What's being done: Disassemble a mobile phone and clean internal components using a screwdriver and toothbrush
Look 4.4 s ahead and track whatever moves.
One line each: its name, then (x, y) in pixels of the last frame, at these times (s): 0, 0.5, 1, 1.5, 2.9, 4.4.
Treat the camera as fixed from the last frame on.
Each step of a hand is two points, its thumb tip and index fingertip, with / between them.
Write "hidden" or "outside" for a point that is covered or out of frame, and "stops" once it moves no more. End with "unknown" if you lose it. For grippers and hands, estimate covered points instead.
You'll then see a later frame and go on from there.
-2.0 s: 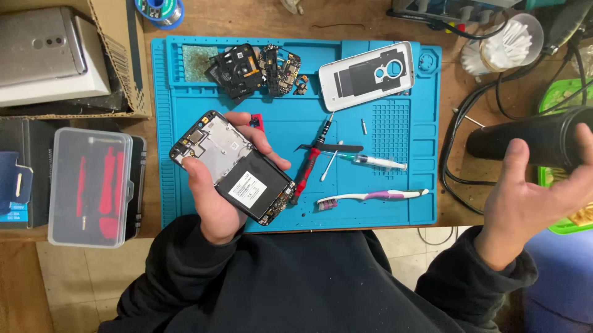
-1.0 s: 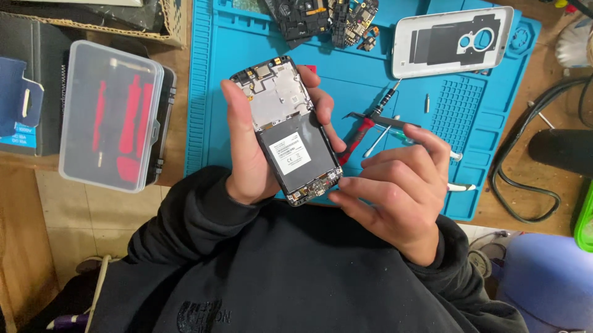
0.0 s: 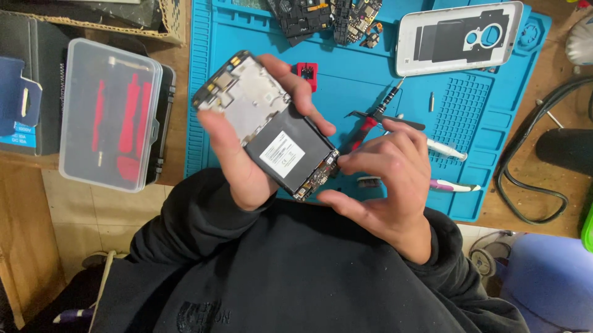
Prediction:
opened phone chassis with battery: (266, 126) (257, 145) (258, 170) (278, 188) (289, 128) (285, 124)
small charging port circuit board: (317, 177) (326, 171) (331, 166) (340, 162) (327, 189) (338, 176)
left hand: (205, 120)/(284, 71) (199, 205)/(257, 94) (211, 256)/(247, 120) (257, 286)/(259, 163) (239, 98)/(315, 81) (242, 118)/(303, 78)
right hand: (319, 199)/(344, 163) (316, 200)/(343, 155) (329, 198)/(335, 159) (373, 207)/(336, 156) (333, 199)/(335, 166) (341, 201)/(331, 187)

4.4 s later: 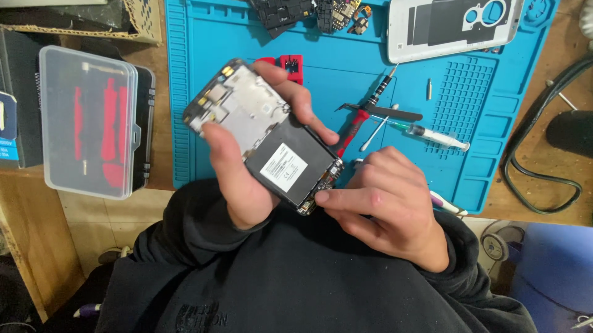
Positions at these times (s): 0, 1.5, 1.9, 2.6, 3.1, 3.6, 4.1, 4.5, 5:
opened phone chassis with battery: (262, 136) (278, 140) (273, 142) (263, 188) (276, 223) (273, 256) (267, 253) (292, 264) (289, 236)
small charging port circuit board: (321, 188) (321, 198) (323, 202) (340, 188) (348, 181) (336, 199) (337, 209) (330, 200) (322, 190)
white and purple toothbrush: (417, 188) (403, 181) (406, 182) (435, 189) stops
left hand: (211, 136)/(282, 83) (219, 114)/(304, 87) (200, 136)/(303, 84) (190, 280)/(252, 132) (252, 295)/(248, 215) outside/(251, 258) outside/(245, 248) outside/(298, 275) (304, 312)/(280, 226)
right hand: (331, 208)/(320, 193) (330, 210)/(350, 182) (330, 211)/(360, 186) (330, 208)/(347, 188) (352, 209)/(331, 179) (323, 194)/(335, 188) (328, 201)/(340, 193) (322, 196)/(333, 185) (324, 185)/(339, 180)

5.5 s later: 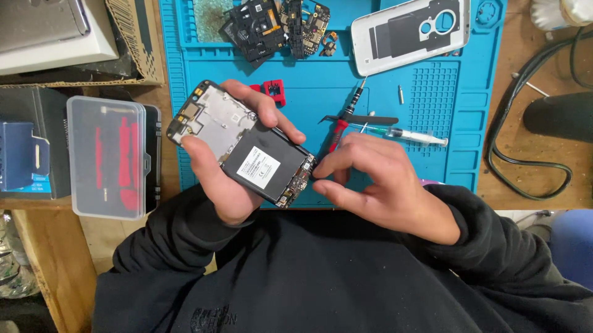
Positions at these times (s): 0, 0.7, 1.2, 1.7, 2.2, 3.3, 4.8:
opened phone chassis with battery: (242, 144) (254, 141) (259, 141) (264, 142) (265, 142) (253, 142) (266, 195)
small charging port circuit board: (296, 182) (295, 189) (294, 192) (294, 196) (294, 195) (306, 190) (315, 161)
left hand: (187, 143)/(247, 95) (223, 115)/(277, 99) (230, 110)/(282, 100) (239, 114)/(289, 102) (239, 106)/(290, 102) (201, 138)/(275, 88) (260, 276)/(257, 164)
right hand: (314, 186)/(320, 174) (306, 183)/(314, 175) (304, 179)/(318, 178) (301, 193)/(316, 183) (298, 199)/(315, 183) (318, 208)/(341, 189) (306, 187)/(323, 154)

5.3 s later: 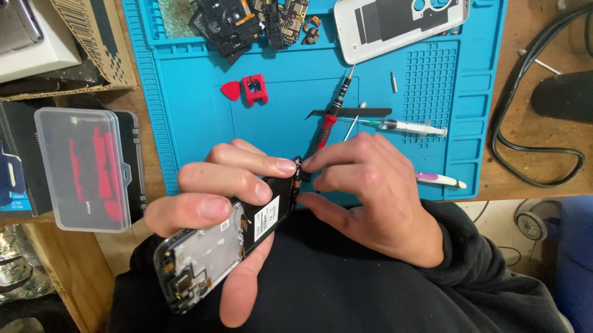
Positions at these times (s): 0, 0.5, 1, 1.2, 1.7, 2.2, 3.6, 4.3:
opened phone chassis with battery: (236, 231) (238, 232) (250, 230) (250, 225) (240, 205) (225, 148) (333, 112) (330, 116)
small charging port circuit board: (296, 183) (293, 183) (298, 183) (299, 184) (303, 184) (295, 186) (328, 191) (328, 194)
left hand: (235, 327)/(218, 209) (247, 322)/(220, 209) (262, 317)/(239, 199) (251, 309)/(239, 190) (223, 283)/(228, 160) (161, 173)/(222, 98) (327, 189)/(272, 66) (306, 185)/(277, 73)
right hand: (297, 193)/(322, 183) (296, 190)/(310, 178) (302, 192)/(309, 166) (304, 194)/(314, 170) (299, 195)/(313, 166) (307, 193)/(323, 179) (336, 208)/(364, 191) (332, 210)/(368, 192)

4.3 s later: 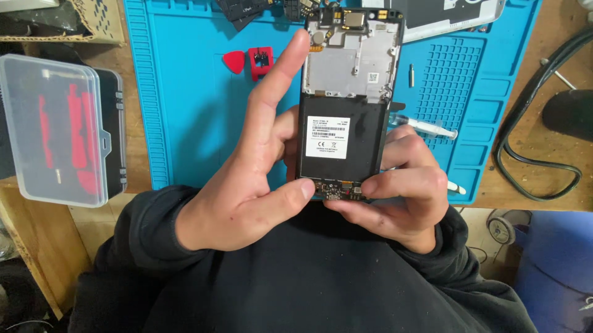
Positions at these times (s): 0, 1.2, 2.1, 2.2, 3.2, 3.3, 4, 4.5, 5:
opened phone chassis with battery: (348, 104) (366, 108) (328, 159) (328, 159) (287, 149) (278, 149) (277, 172) (280, 181) (294, 197)
small charging port circuit board: (335, 190) (320, 179) (343, 213) (343, 214) (317, 205) (310, 204) (299, 205) (300, 213) (316, 214)
left hand: (318, 179)/(296, 45) (314, 177)/(298, 51) (334, 221)/(332, 202) (331, 219)/(327, 203) (286, 199)/(293, 195) (277, 191)/(287, 194) (276, 209)/(283, 193) (278, 224)/(291, 205) (295, 229)/(305, 206)
right hand: (332, 205)/(376, 191) (321, 188)/(343, 196) (354, 233)/(390, 188) (352, 232)/(388, 188) (329, 224)/(360, 185) (324, 224)/(351, 185) (310, 212)/(318, 191) (307, 216)/(325, 195) (330, 203)/(363, 214)

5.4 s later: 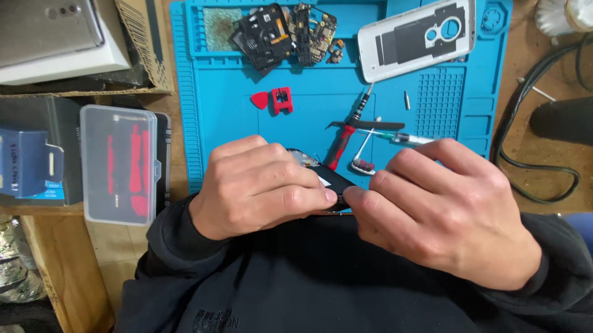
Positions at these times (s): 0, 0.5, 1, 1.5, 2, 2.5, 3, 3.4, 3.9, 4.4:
opened phone chassis with battery: (322, 181) (320, 171) (319, 169) (299, 156) (256, 145) (263, 146) (270, 139) stops
small charging port circuit board: (341, 201) (349, 200) (359, 187) (368, 177) (348, 174) (342, 178) (350, 181) (360, 207) (365, 233) (362, 232)
left hand: (329, 199)/(334, 197) (340, 201)/(339, 202) (331, 206)/(327, 211) (308, 196)/(310, 205) (277, 170)/(282, 179) (297, 182)/(291, 173) (354, 213)/(351, 163) (364, 235)/(360, 184) (357, 263)/(376, 208) (346, 245)/(376, 213)
right hand: (345, 189)/(380, 201) (349, 189)/(388, 202) (384, 191)/(379, 189) (379, 163)/(373, 171) (358, 162)/(354, 173) (352, 165)/(350, 176) (362, 171)/(354, 177) (380, 198)/(368, 200) (391, 227)/(377, 219) (384, 234)/(372, 224)

